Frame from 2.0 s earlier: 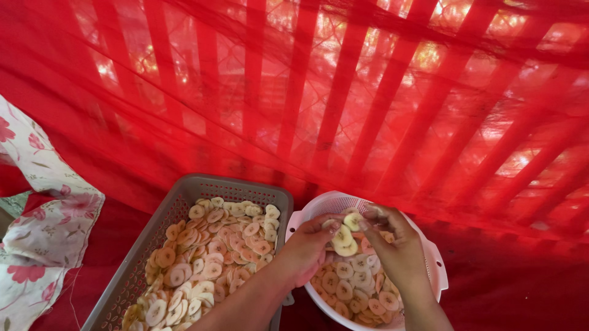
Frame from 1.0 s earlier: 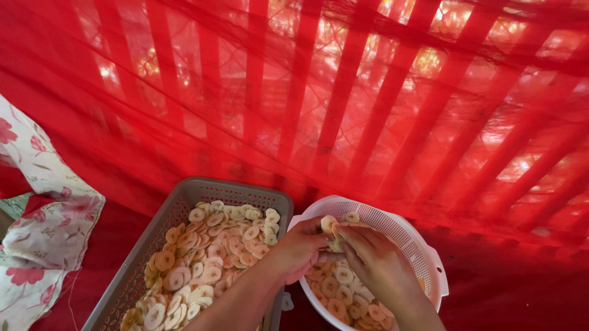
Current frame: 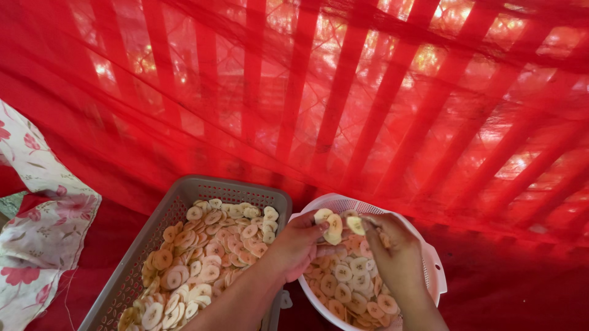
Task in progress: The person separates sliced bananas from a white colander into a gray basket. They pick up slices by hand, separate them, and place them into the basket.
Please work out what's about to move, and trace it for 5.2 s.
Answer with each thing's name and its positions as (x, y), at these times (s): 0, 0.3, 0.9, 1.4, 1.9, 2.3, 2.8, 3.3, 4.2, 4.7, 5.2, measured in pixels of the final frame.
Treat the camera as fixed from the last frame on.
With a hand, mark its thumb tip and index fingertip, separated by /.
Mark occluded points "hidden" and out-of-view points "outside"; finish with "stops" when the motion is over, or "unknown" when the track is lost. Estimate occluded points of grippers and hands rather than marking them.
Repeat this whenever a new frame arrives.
bunch of banana slices: (330, 226) (330, 222) (338, 227) (342, 243) (337, 228) (347, 227) (346, 224) (352, 226) (354, 225) (338, 220) (350, 232)
left hand: (326, 220)/(338, 214) (324, 222)/(338, 214) (335, 229)/(347, 219) (339, 253)/(352, 239) (331, 231)/(344, 216) (340, 237)/(353, 217) (332, 225)/(342, 215) (345, 238)/(355, 216) (343, 244)/(354, 219) (335, 231)/(345, 214) (341, 242)/(352, 221)
right hand: (364, 228)/(363, 215) (344, 243)/(348, 221) (360, 231)/(359, 217) (353, 242)/(346, 224) (349, 237)/(349, 221) (358, 229)/(355, 221) (363, 232)/(359, 221) (361, 227)/(356, 215) (358, 227)/(355, 222) (364, 227)/(361, 218) (359, 234)/(357, 220)

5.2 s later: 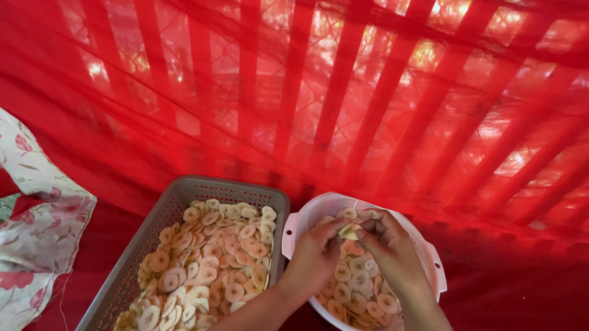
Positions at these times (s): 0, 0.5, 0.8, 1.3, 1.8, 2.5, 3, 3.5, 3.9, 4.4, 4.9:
bunch of banana slices: (350, 232) (339, 218) (346, 219) (348, 221) (337, 211) hidden hidden hidden hidden hidden hidden
left hand: (340, 242)/(351, 220) (333, 224)/(344, 210) (336, 226)/(346, 215) (342, 233)/(347, 215) (328, 221)/(329, 208) (245, 230)/(253, 220) (256, 215)/(255, 211) (277, 202)/(263, 215) (287, 202)/(279, 212) (291, 207)/(282, 212) (264, 239)/(273, 221)
right hand: (358, 233)/(356, 219) (343, 239)/(342, 216) (346, 236)/(346, 219) (352, 234)/(349, 221) (375, 217)/(379, 209) (379, 216)/(374, 219) (376, 216)/(370, 215) (375, 219)/(369, 217) (373, 219)/(368, 217) (370, 222)/(366, 219) (368, 222)/(364, 219)

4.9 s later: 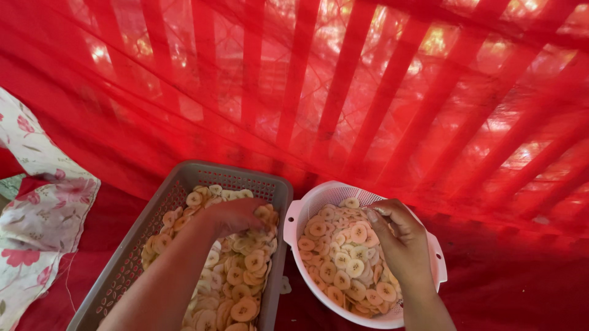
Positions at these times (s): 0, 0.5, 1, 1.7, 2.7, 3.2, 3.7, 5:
bunch of banana slices: (263, 216) (252, 186) (333, 203) (330, 207) (324, 208) (325, 205) (324, 208) (339, 221)
left hand: (265, 230)/(274, 212) (250, 184)/(256, 179) (340, 221)/(344, 194) (333, 227)/(336, 198) (333, 227)/(332, 193) (338, 226)/(333, 193) (339, 227)/(331, 192) (337, 233)/(355, 209)
right hand: (370, 215)/(366, 211) (363, 220)/(360, 213) (346, 229)/(345, 211) (341, 240)/(344, 216) (343, 234)/(340, 218) (359, 221)/(355, 212) (357, 223)/(353, 213) (349, 234)/(350, 211)

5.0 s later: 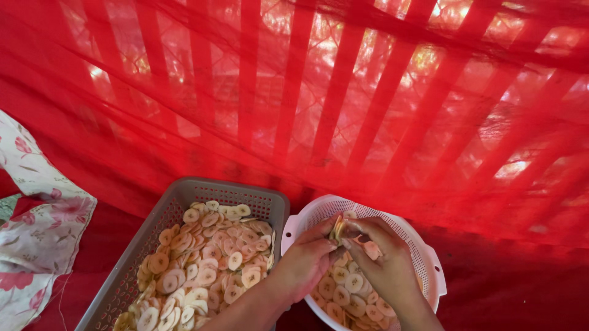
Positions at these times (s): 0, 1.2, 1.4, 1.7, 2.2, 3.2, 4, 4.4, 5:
left hand: (335, 241)/(353, 216) (323, 219)/(336, 207) (333, 224)/(347, 211) (331, 223)/(345, 214) (341, 234)/(350, 218) (337, 227)/(346, 211) (334, 233)/(342, 212) (339, 238)/(345, 215) (342, 233)/(344, 212)
right hand: (347, 242)/(348, 219) (350, 233)/(352, 219) (342, 234)/(347, 221) (338, 239)/(343, 212) (362, 223)/(361, 215) (367, 222)/(365, 216) (354, 231)/(351, 215) (352, 229)/(354, 219) (366, 238)/(361, 222)

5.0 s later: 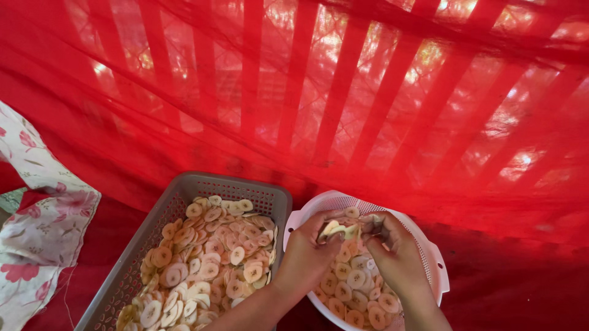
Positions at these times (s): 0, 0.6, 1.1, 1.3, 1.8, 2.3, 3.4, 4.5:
bunch of banana slices: (337, 229) (330, 223) (333, 229) (333, 222) (349, 234) (347, 240) (346, 212) (351, 222)
left hand: (344, 234)/(345, 213) (321, 223)/(334, 211) (329, 224)/(342, 222) (329, 225)/(338, 221) (341, 238)/(347, 232) (344, 233)/(334, 200) (334, 205)/(341, 209) (342, 231)/(345, 224)
right hand: (367, 238)/(363, 223) (366, 230)/(363, 220) (351, 239)/(342, 227) (381, 218)/(373, 215) (356, 239)/(350, 226) (352, 240)/(349, 227) (349, 233)/(357, 208) (351, 237)/(352, 222)

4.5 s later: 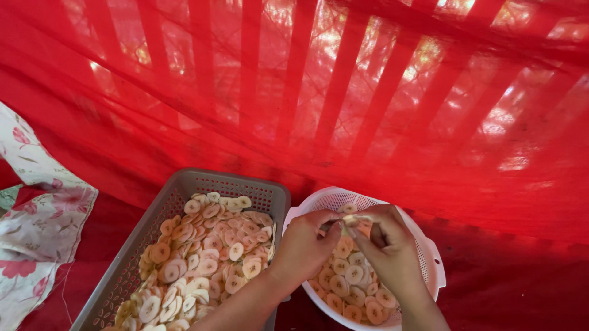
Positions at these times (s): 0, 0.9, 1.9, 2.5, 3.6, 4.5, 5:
bunch of banana slices: (350, 219) (379, 218) hidden hidden hidden hidden hidden
bunch of banana slices: hidden hidden hidden (248, 182) (332, 215) (333, 225) (328, 220)
left hand: (340, 227)/(344, 221) (254, 199)/(258, 190) (266, 203)/(257, 199) (247, 177)/(252, 169) (321, 220)/(337, 199) (330, 219)/(342, 212) (331, 218)/(335, 208)
right hand: (349, 234)/(351, 219) (388, 227)/(383, 212) (388, 219)/(385, 211) (405, 225)/(396, 206) (315, 268)/(314, 256) (354, 232)/(352, 212) (366, 222)/(368, 203)

